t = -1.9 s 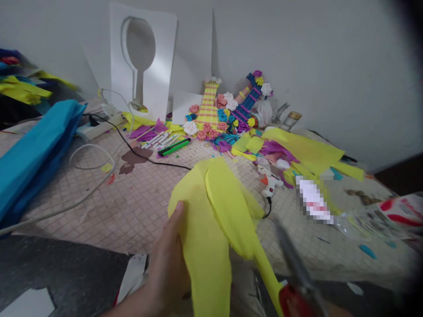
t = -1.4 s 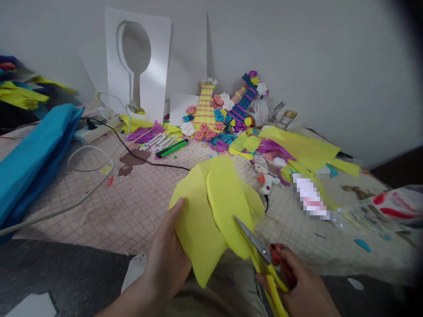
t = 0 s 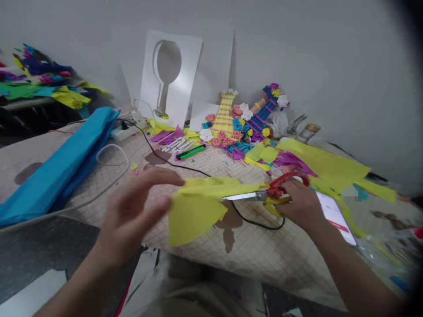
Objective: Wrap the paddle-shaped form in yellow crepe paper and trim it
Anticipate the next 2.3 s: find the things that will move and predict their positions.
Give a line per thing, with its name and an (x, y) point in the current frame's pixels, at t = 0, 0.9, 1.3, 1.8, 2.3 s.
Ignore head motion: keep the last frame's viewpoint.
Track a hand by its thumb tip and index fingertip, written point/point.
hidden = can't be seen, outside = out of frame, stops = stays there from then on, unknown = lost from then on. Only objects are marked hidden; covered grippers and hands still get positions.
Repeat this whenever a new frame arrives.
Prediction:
paddle-shaped form covered in yellow crepe paper: (215, 188) (220, 181) (220, 165) (223, 180) (215, 166)
scissors with red and yellow handles: (263, 195) (263, 184) (259, 165) (263, 172) (266, 157)
right hand: (277, 192)/(274, 191) (276, 181)/(275, 181) (274, 160)/(272, 162) (273, 156)/(272, 157) (270, 157)/(268, 150)

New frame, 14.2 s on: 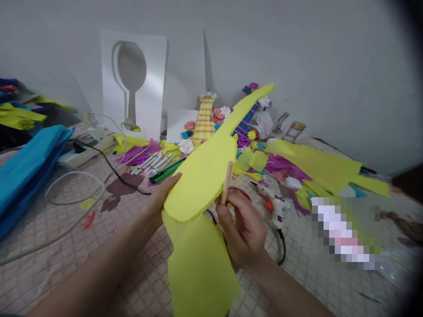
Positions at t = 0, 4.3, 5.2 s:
paddle-shaped form covered in yellow crepe paper: (204, 176) (201, 173) (211, 183)
right hand: (220, 211)/(214, 204) (230, 184)/(226, 183) (213, 219)/(212, 213)

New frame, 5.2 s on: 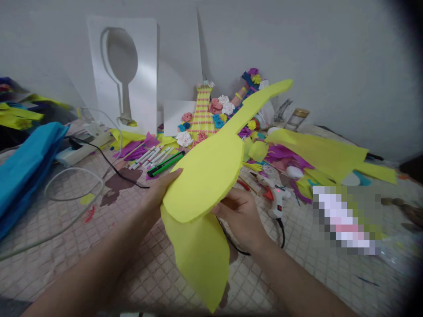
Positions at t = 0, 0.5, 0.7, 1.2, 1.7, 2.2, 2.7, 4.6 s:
paddle-shaped form covered in yellow crepe paper: (206, 174) (203, 173) (204, 173) (204, 173) (203, 174) (198, 169) (189, 153) (187, 167)
left hand: (184, 174)/(194, 178) (177, 172)/(185, 175) (180, 173)/(190, 178) (180, 171)/(188, 176) (180, 170)/(188, 175) (172, 165)/(173, 162) (160, 158)/(154, 145) (164, 162)/(171, 166)
right hand: (206, 209)/(206, 203) (207, 212)/(211, 203) (205, 215)/(210, 204) (216, 200)/(218, 196) (216, 200)/(219, 193) (216, 200)/(225, 204) (217, 197)/(226, 204) (224, 189)/(221, 188)

